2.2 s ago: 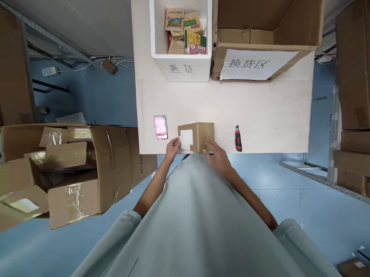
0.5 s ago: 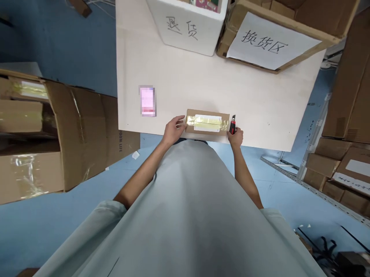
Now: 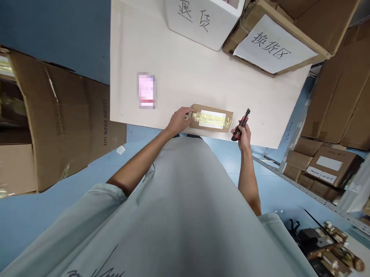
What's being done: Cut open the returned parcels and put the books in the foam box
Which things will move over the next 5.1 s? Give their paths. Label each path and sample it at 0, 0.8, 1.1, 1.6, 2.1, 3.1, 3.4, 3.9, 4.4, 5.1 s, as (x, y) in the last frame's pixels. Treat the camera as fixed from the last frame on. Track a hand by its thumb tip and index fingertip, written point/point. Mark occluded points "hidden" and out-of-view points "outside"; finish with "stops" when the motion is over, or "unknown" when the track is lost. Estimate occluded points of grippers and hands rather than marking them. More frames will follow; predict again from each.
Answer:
small taped cardboard parcel: (212, 119) (207, 119) (207, 119) (210, 120) (212, 120) (219, 122) (219, 122) (207, 118) (196, 115) (208, 114)
red and black utility knife: (240, 125) (203, 122) (204, 122) (206, 119) (232, 123) (244, 127) (243, 127) (234, 119) (223, 118) (220, 126)
left hand: (192, 119)/(196, 113) (193, 121)/(197, 115) (194, 122)/(197, 115) (194, 122)/(196, 114) (197, 120)/(195, 113) (220, 131)/(213, 111) (220, 131)/(212, 111) (197, 124)/(189, 101) (186, 122)/(187, 105) (198, 103)/(199, 100)
right hand: (238, 124)/(237, 122) (203, 123)/(207, 121) (203, 124)/(207, 120) (211, 121)/(204, 115) (241, 127)/(230, 121) (251, 131)/(241, 128) (241, 129)/(237, 127) (228, 120)/(222, 119) (221, 118)/(215, 121) (217, 126)/(216, 125)

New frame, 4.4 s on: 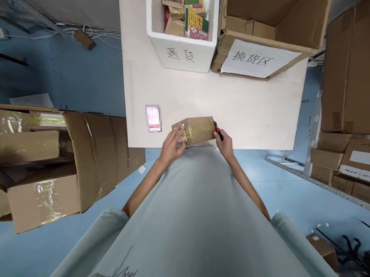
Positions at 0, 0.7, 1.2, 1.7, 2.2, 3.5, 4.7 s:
small taped cardboard parcel: (194, 132) (204, 129) (203, 129) (203, 128) (204, 127) (205, 127) (200, 126)
red and black utility knife: (218, 131) (217, 139) (198, 138) (196, 137) (193, 144) (225, 133) (232, 136)
left hand: (186, 140)/(185, 125) (194, 121)/(194, 119) (194, 122)/(194, 121) (192, 121)/(193, 119) (193, 119)/(193, 118) (218, 129)/(221, 130) (210, 130)/(215, 128)
right hand: (216, 131)/(213, 133) (213, 139)/(214, 137) (195, 141)/(198, 134) (193, 138)/(196, 133) (193, 149)/(196, 148) (225, 133)/(225, 128) (229, 137)/(231, 132)

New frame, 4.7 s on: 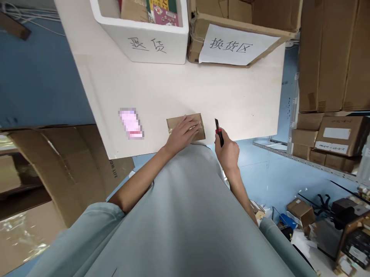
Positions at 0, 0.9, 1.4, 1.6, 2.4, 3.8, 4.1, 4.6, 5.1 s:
small taped cardboard parcel: (186, 129) (185, 128) (199, 126) (198, 127) (200, 126) (194, 127) (190, 128) (188, 130) (184, 133)
red and black utility knife: (220, 134) (213, 134) (204, 128) (196, 130) (209, 127) (217, 125) (216, 125) (209, 129) (205, 138)
left hand: (197, 131)/(201, 127) (172, 136)/(170, 127) (183, 132)/(182, 125) (184, 133)/(183, 125) (184, 132)/(182, 124) (177, 133)/(170, 127) (169, 134)/(165, 128) (174, 135)/(172, 125) (175, 127)/(176, 122)
right hand: (217, 136)/(218, 130) (209, 124)/(210, 127) (205, 130)/(203, 126) (198, 131)/(193, 126) (204, 129)/(197, 125) (219, 121)/(214, 123) (215, 123)/(211, 124) (206, 129)/(204, 128) (199, 139)/(201, 135)

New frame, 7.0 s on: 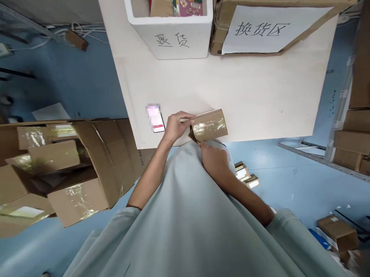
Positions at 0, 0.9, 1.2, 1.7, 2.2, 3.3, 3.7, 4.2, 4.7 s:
small taped cardboard parcel: (208, 126) (218, 122) (214, 125) (208, 127) (211, 128) (219, 125) (234, 122) (241, 117) (223, 122)
red and black utility knife: (199, 143) (234, 130) (231, 131) (228, 129) (229, 133) (254, 123) stops
left hand: (194, 120)/(195, 118) (225, 121)/(222, 120) (224, 122)/(223, 120) (222, 122)/(224, 121) (223, 126)/(224, 126) (179, 128)/(179, 129) (193, 118)/(196, 122) (210, 115)/(209, 119) (202, 133)/(195, 129)
right hand: (206, 151)/(202, 144) (234, 131)/(229, 128) (231, 133)/(230, 126) (230, 136)/(229, 129) (231, 139)/(230, 137) (221, 124)/(222, 113) (250, 115)/(251, 107) (250, 117)/(243, 116) (235, 109)/(230, 106)

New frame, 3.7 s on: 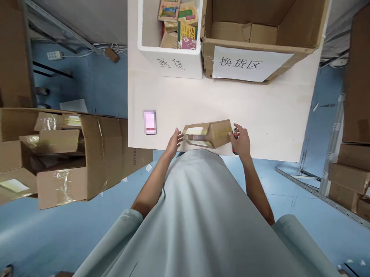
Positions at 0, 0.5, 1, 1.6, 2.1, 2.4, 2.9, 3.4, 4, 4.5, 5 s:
small taped cardboard parcel: (207, 135) (212, 131) (193, 132) (190, 131) (189, 134) (188, 134) (188, 132) (193, 132) (200, 144) stops
translucent white wrapping sheet: hidden (195, 131) (195, 131) (195, 131) (195, 131) (195, 131) (192, 130) (196, 131) (201, 131) (211, 117) (204, 125)
small pink book: hidden hidden hidden hidden hidden hidden hidden hidden (199, 129) (205, 112) (206, 104)
left hand: (176, 127)/(183, 131) (188, 126)/(192, 130) (181, 141)/(177, 137) (181, 143)/(179, 129) (186, 138)/(190, 138) (176, 138)/(180, 136) (185, 133)/(182, 128) (187, 132)/(187, 132) (189, 128)/(191, 125) (176, 114)/(179, 118) (178, 114)/(177, 109)
right hand: (229, 132)/(233, 125) (230, 134)/(227, 133) (214, 124)/(213, 121) (216, 117)/(221, 112) (205, 136)/(207, 139) (200, 142)/(200, 138) (208, 141)/(211, 127) (205, 139)/(210, 127) (209, 129)/(207, 129) (222, 123)/(218, 111) (212, 145)/(199, 142)

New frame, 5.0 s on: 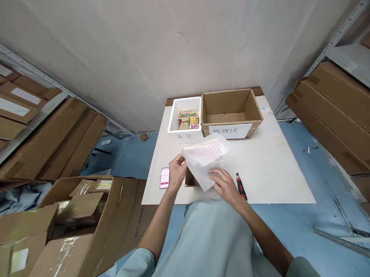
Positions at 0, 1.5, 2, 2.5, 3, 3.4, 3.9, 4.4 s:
translucent white wrapping sheet: (205, 159) (203, 169) (197, 170) (199, 183) (177, 181) stops
small pink book: (207, 152) (224, 162) (216, 164) (185, 152) (192, 155) (213, 154) (217, 156) (216, 156)
left hand: (192, 159)/(191, 157) (194, 164)/(193, 153) (206, 165)/(205, 165) (178, 157)/(177, 157) (188, 159)/(187, 160) (213, 164)/(213, 162) (206, 164)/(206, 161) (211, 162)/(211, 161)
right hand: (216, 181)/(206, 179) (229, 166)/(228, 161) (223, 166)/(223, 162) (208, 167)/(205, 167) (214, 165)/(211, 160) (209, 173)/(211, 162) (228, 165)/(226, 159) (227, 163)/(227, 156)

